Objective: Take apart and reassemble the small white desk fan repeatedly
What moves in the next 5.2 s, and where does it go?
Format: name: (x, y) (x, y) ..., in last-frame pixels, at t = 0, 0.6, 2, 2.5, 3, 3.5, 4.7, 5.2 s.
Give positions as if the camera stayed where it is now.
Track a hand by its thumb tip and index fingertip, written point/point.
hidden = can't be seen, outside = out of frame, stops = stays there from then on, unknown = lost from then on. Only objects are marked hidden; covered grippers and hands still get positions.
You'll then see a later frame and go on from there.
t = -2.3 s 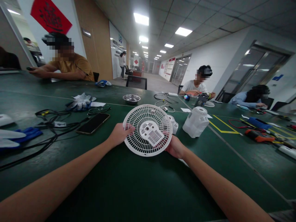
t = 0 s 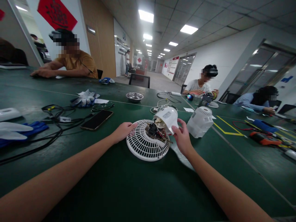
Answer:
white fan grille with motor: (148, 140) (147, 142) (144, 152) (146, 149) (147, 149) (146, 149) (155, 131) (155, 133)
white vented motor cover: (166, 120) (158, 128) (154, 134) (154, 136) (152, 136) (152, 136) (168, 119) (175, 121)
left hand: (139, 124)/(137, 130) (139, 124)/(136, 118) (149, 146)/(149, 133) (147, 142)/(149, 119) (150, 154)/(150, 119) (150, 154)/(151, 121) (134, 120)/(138, 117) (143, 129)/(143, 127)
right hand: (173, 126)/(176, 119) (162, 138)/(168, 119) (157, 146)/(162, 122) (163, 147)/(164, 123) (161, 153)/(160, 126) (161, 152)/(160, 127) (170, 129)/(168, 123) (168, 130)/(161, 133)

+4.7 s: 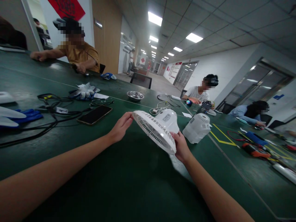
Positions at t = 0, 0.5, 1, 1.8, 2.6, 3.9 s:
white vented motor cover: (168, 122) (174, 124) (179, 126) (182, 133) (182, 133) hidden
stack of white motor covers: (197, 128) (197, 128) (197, 128) (199, 127) (191, 122) (207, 125)
left hand: (135, 119)/(138, 116) (142, 129)/(142, 127) (142, 129)/(142, 128) (140, 130)/(138, 132) stops
right hand: (169, 132)/(167, 125) (167, 132)/(159, 135) (175, 130)/(182, 122) (191, 130)/(203, 129) (184, 127)/(193, 125) (206, 125)/(223, 124)

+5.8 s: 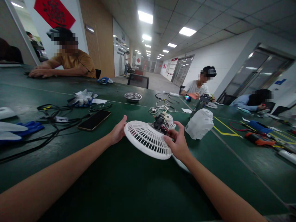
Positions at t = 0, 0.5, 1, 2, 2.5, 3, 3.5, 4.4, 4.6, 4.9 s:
white fan grille with motor: (149, 138) (144, 143) (144, 143) (143, 146) (142, 152) (141, 157) (141, 156) stops
white vented motor cover: (168, 121) (167, 123) (168, 123) (155, 131) (153, 134) stops
left hand: (129, 116)/(138, 128) (136, 125)/(138, 128) (136, 125)/(138, 128) (136, 124)/(137, 126) (146, 145)/(148, 126) (145, 149)/(149, 130) (145, 148)/(148, 131) (147, 148)/(148, 131) (148, 148)/(148, 131) (147, 150)/(147, 131)
right hand: (163, 137)/(172, 122) (167, 131)/(175, 118) (175, 125)/(173, 124) (162, 143)/(165, 123) (156, 147)/(161, 124) (157, 150)/(161, 126) (156, 149)/(158, 126) stops

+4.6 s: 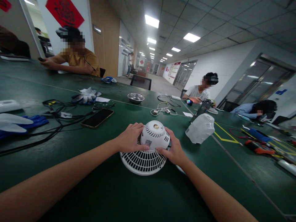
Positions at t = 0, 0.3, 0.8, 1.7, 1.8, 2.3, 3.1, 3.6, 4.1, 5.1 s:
white fan grille with motor: (143, 154) (143, 154) (150, 148) (150, 147) (150, 147) (150, 144) (150, 138) (155, 134) (154, 134) (148, 130)
white vented motor cover: (155, 136) (155, 136) (155, 136) (155, 136) (156, 136) (159, 131) (165, 126) (175, 125) (183, 125) (181, 131)
left hand: (150, 148)/(150, 132) (148, 150)/(149, 132) (149, 152)/(151, 119) (150, 153)/(153, 121) (151, 153)/(153, 121) (145, 132)/(146, 120) (134, 120)/(138, 118) (143, 129)/(143, 128) (142, 129)/(141, 130) (138, 128)/(137, 127)
right hand: (157, 148)/(163, 127) (156, 148)/(162, 127) (160, 152)/(164, 128) (161, 153)/(162, 128) (159, 153)/(163, 128) (164, 141)/(169, 122) (164, 140)/(173, 123) (169, 133)/(159, 135) (180, 131)/(189, 122) (192, 130)/(204, 129)

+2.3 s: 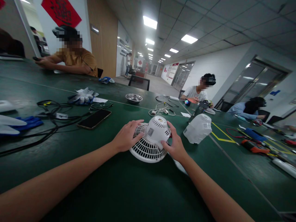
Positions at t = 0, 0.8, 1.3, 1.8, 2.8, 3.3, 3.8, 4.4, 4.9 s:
white fan grille with motor: (148, 144) (147, 138) (153, 135) (152, 135) (147, 131) stops
white vented motor cover: (157, 131) (163, 127) (173, 126) (181, 125) (179, 132) (179, 132) (188, 130) (191, 132) hidden
white vented motor cover: hidden hidden hidden hidden hidden hidden hidden (207, 118) (195, 113)
stack of white motor covers: (198, 128) (198, 128) (198, 128) (198, 128) (199, 124) (200, 117) (201, 121) (201, 124) (197, 127)
left hand: (143, 133)/(144, 121) (132, 121)/(136, 119) (141, 130)/(141, 129) (140, 130)/(139, 131) (136, 129)/(135, 128) stops
right hand: (162, 141)/(167, 122) (162, 141)/(171, 123) (167, 133)/(157, 136) (178, 131)/(186, 122) (190, 131)/(202, 129) (189, 124)/(201, 122) (193, 126)/(205, 124) (200, 124)/(211, 123) (191, 125)/(204, 119)

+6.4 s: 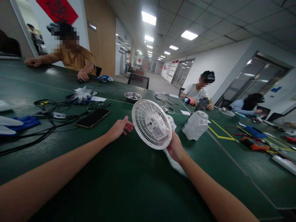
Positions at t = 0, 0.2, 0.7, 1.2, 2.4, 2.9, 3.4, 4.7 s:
white fan grille with motor: (152, 125) (150, 132) (141, 139) (142, 139) (142, 143) (140, 151) (138, 153) (140, 150)
white vented motor cover: (171, 123) (171, 123) (171, 123) (166, 124) (150, 128) (151, 134) (149, 134) (148, 137)
left hand: (129, 117)/(134, 126) (126, 114)/(135, 126) (134, 123)/(136, 127) (136, 124)/(135, 119) (141, 142)/(143, 122) (141, 144)/(144, 126) (143, 145)/(146, 130) (141, 140)/(147, 125)
right hand: (166, 129)/(163, 128) (163, 135)/(168, 130) (163, 135)/(165, 127) (168, 131)/(174, 122) (157, 138)/(161, 122) (157, 144)/(159, 124) (154, 146)/(158, 124) (153, 149)/(160, 122)

